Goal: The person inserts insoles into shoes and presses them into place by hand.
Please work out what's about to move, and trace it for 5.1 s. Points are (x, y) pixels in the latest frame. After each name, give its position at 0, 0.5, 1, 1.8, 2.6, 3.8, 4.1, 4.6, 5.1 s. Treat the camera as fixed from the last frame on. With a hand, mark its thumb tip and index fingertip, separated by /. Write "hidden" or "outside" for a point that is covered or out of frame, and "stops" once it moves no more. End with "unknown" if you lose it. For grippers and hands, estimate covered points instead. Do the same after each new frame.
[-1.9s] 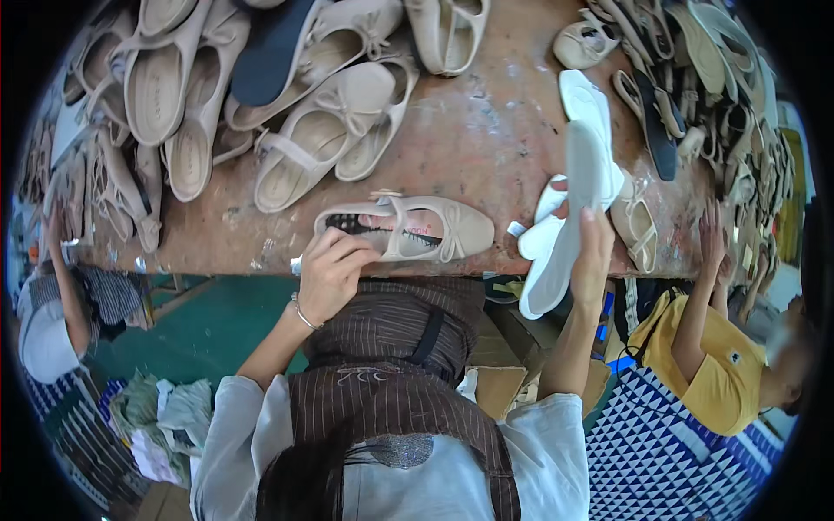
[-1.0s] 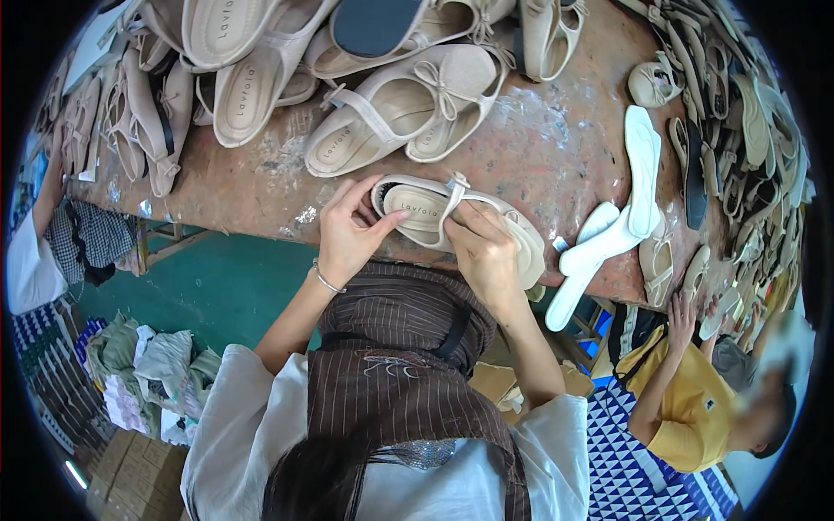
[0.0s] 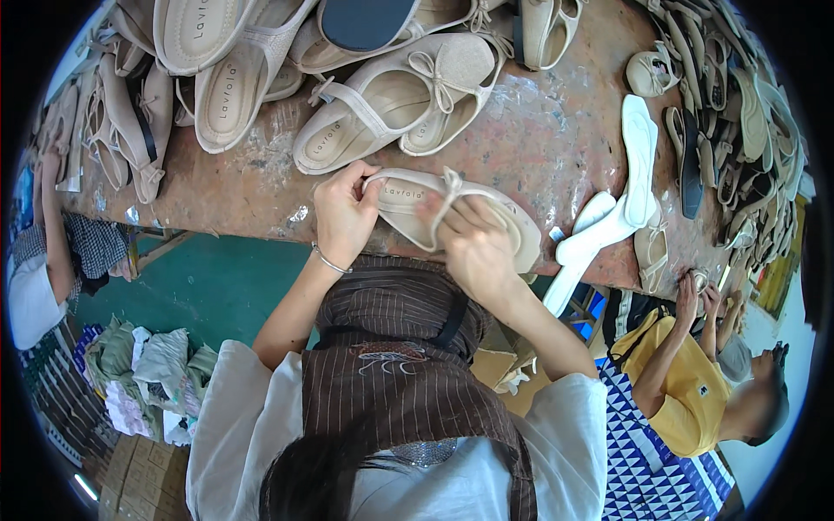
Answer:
beige strap flat with bow: (450, 215) (489, 208) (493, 180) (493, 175) (484, 170) (571, 157) (214, 159) (157, 132) hidden
beige insole with white underside: (459, 218) (500, 198) (479, 209) (484, 200) (476, 186) hidden hidden hidden hidden
beige strap flat with bow: (652, 251) (652, 251) (652, 251) (652, 251) (652, 251) (618, 172) (248, 127) hidden hidden
beige insole with white underside: (640, 163) (640, 163) (640, 163) (640, 163) (640, 163) (640, 163) (640, 163) (624, 145) (694, 237)
left hand: (377, 180)/(374, 175) (455, 270)/(436, 268) (452, 265)/(468, 237) (447, 271)/(457, 245) (440, 262)/(451, 239) (572, 309)/(558, 165) (275, 207)/(274, 217) (126, 107)/(121, 102) (612, 124)/(638, 126)
right hand: (446, 234)/(426, 199) (542, 163)/(557, 151) (463, 223)/(484, 186) (479, 198)/(500, 161) (475, 172)/(491, 150) (543, 274)/(546, 273) (462, 284)/(441, 280) (606, 176)/(622, 171) (671, 253)/(688, 233)

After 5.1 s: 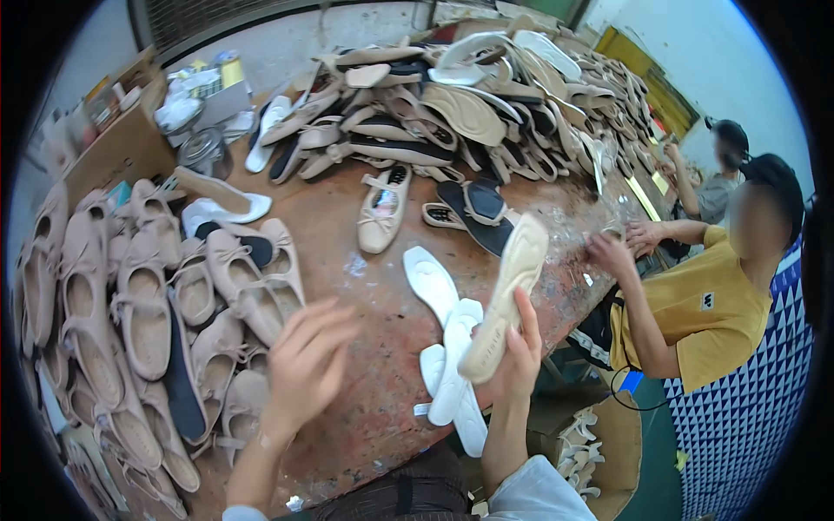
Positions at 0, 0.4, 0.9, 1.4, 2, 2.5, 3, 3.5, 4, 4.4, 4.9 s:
beige insole with white underside: (506, 300) (529, 380) (483, 394) (443, 433) (369, 435) (367, 438) (370, 436) (369, 435) (365, 421) (364, 428) (366, 418)
beige strap flat with bow: (485, 203) (486, 196) (357, 429) (364, 439) (356, 438) (355, 440) (357, 438) (357, 438) (358, 430) (349, 413) (358, 401)
left hand: (340, 346)/(349, 329) (492, 217)/(500, 201) (374, 458)/(370, 435) (316, 464)/(298, 453) (343, 457)/(309, 436) (336, 450)/(314, 438) (336, 447)/(316, 439) (310, 444)/(306, 437) (315, 447)/(311, 444) (399, 473)/(385, 448) (390, 470)/(379, 447)
right hand: (504, 334)/(515, 288) (535, 378)/(521, 376) (514, 365)/(473, 341) (428, 442)/(414, 432) (357, 443)/(345, 440) (355, 445)/(342, 442) (355, 445)/(346, 441) (370, 451)/(332, 450) (381, 435)/(367, 426) (366, 420)/(366, 398) (362, 409)/(354, 382)

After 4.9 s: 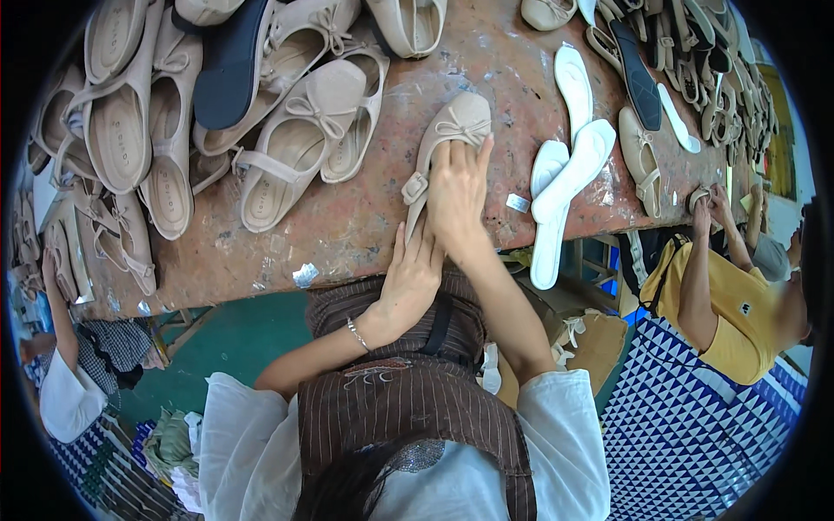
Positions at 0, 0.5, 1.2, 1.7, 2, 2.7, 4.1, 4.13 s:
beige insole with white underside: (440, 189) (451, 184) (442, 178) (436, 161) (414, 138) hidden hidden hidden
beige strap flat with bow: (446, 163) (449, 164) (446, 159) (441, 149) (420, 127) (185, 159) hidden hidden
beige insole with white underside: (575, 171) (575, 171) (575, 171) (571, 170) (598, 169) (655, 66) (501, 228) (499, 241)
beige strap flat with bow: (636, 76) (636, 76) (636, 76) (636, 76) (636, 76) (632, 78) (399, 232) (399, 233)
left hand: (433, 266)/(434, 232) (439, 262)/(440, 222) (428, 259)/(436, 220) (449, 201)/(446, 166) (423, 179)/(423, 140) (188, 288)/(154, 255) (377, 264)/(383, 248) (373, 265)/(375, 249)
right hand: (440, 177)/(445, 143) (445, 191)/(448, 174) (434, 175)/(444, 155) (566, 197)/(552, 161) (580, 161)/(578, 143) (635, 77)/(639, 61) (509, 253)/(507, 223) (499, 256)/(495, 228)

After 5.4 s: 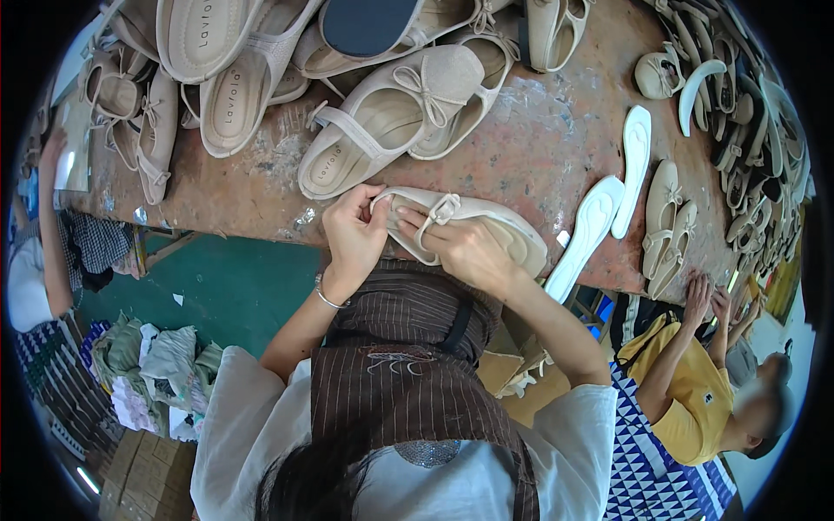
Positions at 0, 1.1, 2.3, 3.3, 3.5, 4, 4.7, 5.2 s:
beige insole with white underside: (469, 234) (497, 217) (499, 199) (514, 145) (542, 136) hidden hidden hidden
beige strap flat with bow: (456, 231) (506, 189) (507, 180) (517, 135) (548, 122) hidden hidden hidden
beige strap flat with bow: (661, 216) (661, 216) (661, 216) (634, 198) (648, 195) hidden hidden hidden
beige insole with white underside: (584, 240) (584, 240) (584, 240) (584, 240) (584, 240) (584, 240) (605, 244) (659, 245)
left hand: (382, 195)/(380, 191) (470, 271)/(481, 236) (467, 266)/(477, 235) (505, 192)/(514, 160) (533, 189)/(544, 148) (77, 307)/(31, 262) (167, 106)/(157, 96) (117, 135)/(78, 158)
right hand: (435, 250)/(408, 226) (492, 224)/(495, 203) (502, 180)/(513, 171) (643, 241)/(666, 240) (658, 238)/(672, 231) unknown

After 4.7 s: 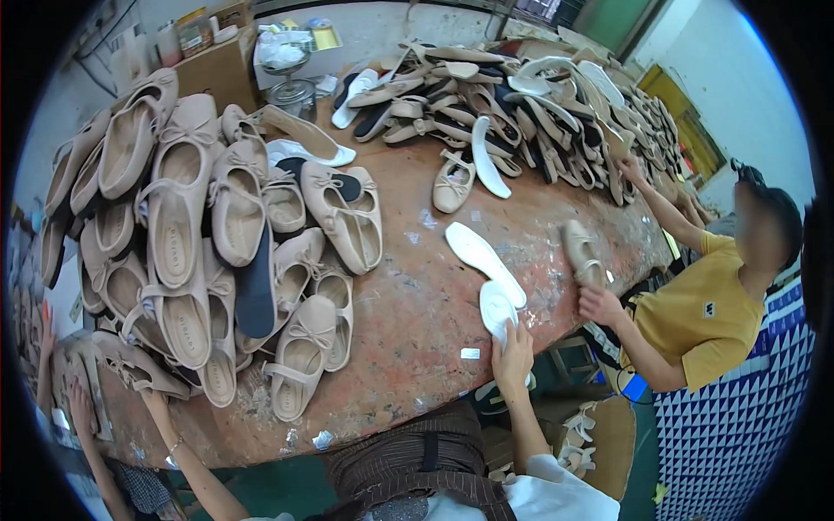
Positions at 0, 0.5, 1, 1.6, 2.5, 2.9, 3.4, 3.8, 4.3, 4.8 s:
beige insole with white underside: (503, 328) (527, 294) (480, 293) (477, 323) (521, 346) (525, 355) (464, 381) (420, 381) (404, 382) (409, 383)
beige strap flat with bow: hidden hidden hidden hidden (424, 312) (422, 319) (409, 385) (401, 380) stops
beige strap flat with bow: hidden hidden hidden hidden (425, 238) (421, 255) stops
left hand: (159, 380)/(146, 370) (136, 398)/(109, 408) (360, 137)/(369, 89) (366, 122)/(379, 92) (402, 245)/(413, 222) (409, 345)/(405, 335) (365, 412)/(353, 401) (362, 393)/(339, 379) (364, 391)/(343, 383) (344, 383)/(343, 383)
right hand: (497, 336)/(510, 320) (541, 297)/(539, 274) (477, 299)/(463, 304) (465, 329)/(458, 325) (531, 340)/(527, 312) (545, 339)/(520, 323) (450, 392)/(438, 380) (408, 389)/(399, 383) (392, 392)/(388, 389) (396, 411)/(366, 399)

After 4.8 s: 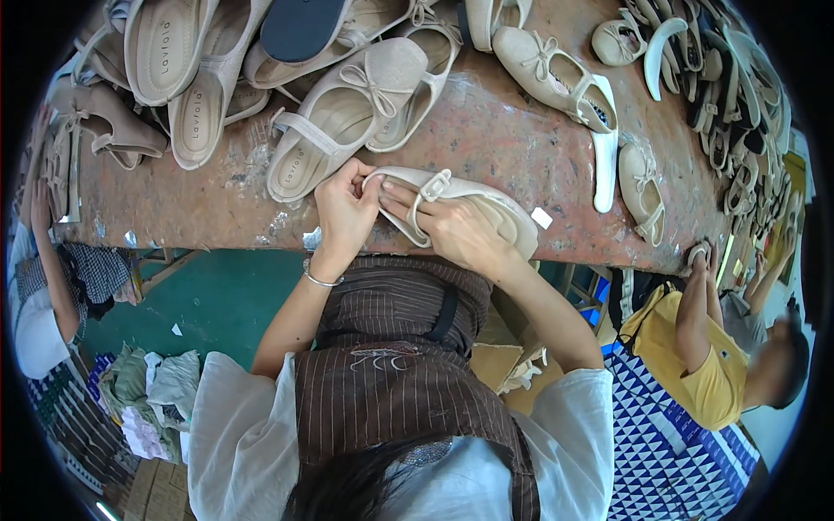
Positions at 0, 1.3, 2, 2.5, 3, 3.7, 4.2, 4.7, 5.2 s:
beige insole with white underside: (459, 212) (494, 196) (488, 195) (446, 161) (429, 163) (402, 166) stops
beige insole with white underside: (605, 146) (605, 146) (605, 146) (601, 132) (631, 236) (604, 295) (559, 250) (536, 226) (534, 228)
beige strap flat with bow: (450, 208) (504, 182) (503, 176) (473, 155) (474, 169) stops
beige strap flat with bow: (553, 79) (553, 79) (553, 79) (553, 79) (549, 79) (534, 227) (522, 217) stops
left hand: (375, 173)/(374, 174) (458, 270)/(470, 236) (456, 264)/(473, 229) (427, 211)/(438, 183) (576, 105)/(551, 79) (517, 205)/(546, 194) (478, 212)/(462, 165) (477, 195)/(465, 165) (465, 174)/(464, 173)
right hand: (422, 237)/(394, 206) (493, 203)/(512, 169) (487, 187)/(494, 174) (585, 156)/(599, 153) (633, 256)/(632, 218) (626, 292)/(624, 258) (532, 247)/(532, 233) (502, 214)/(501, 207) (500, 232)/(484, 202)

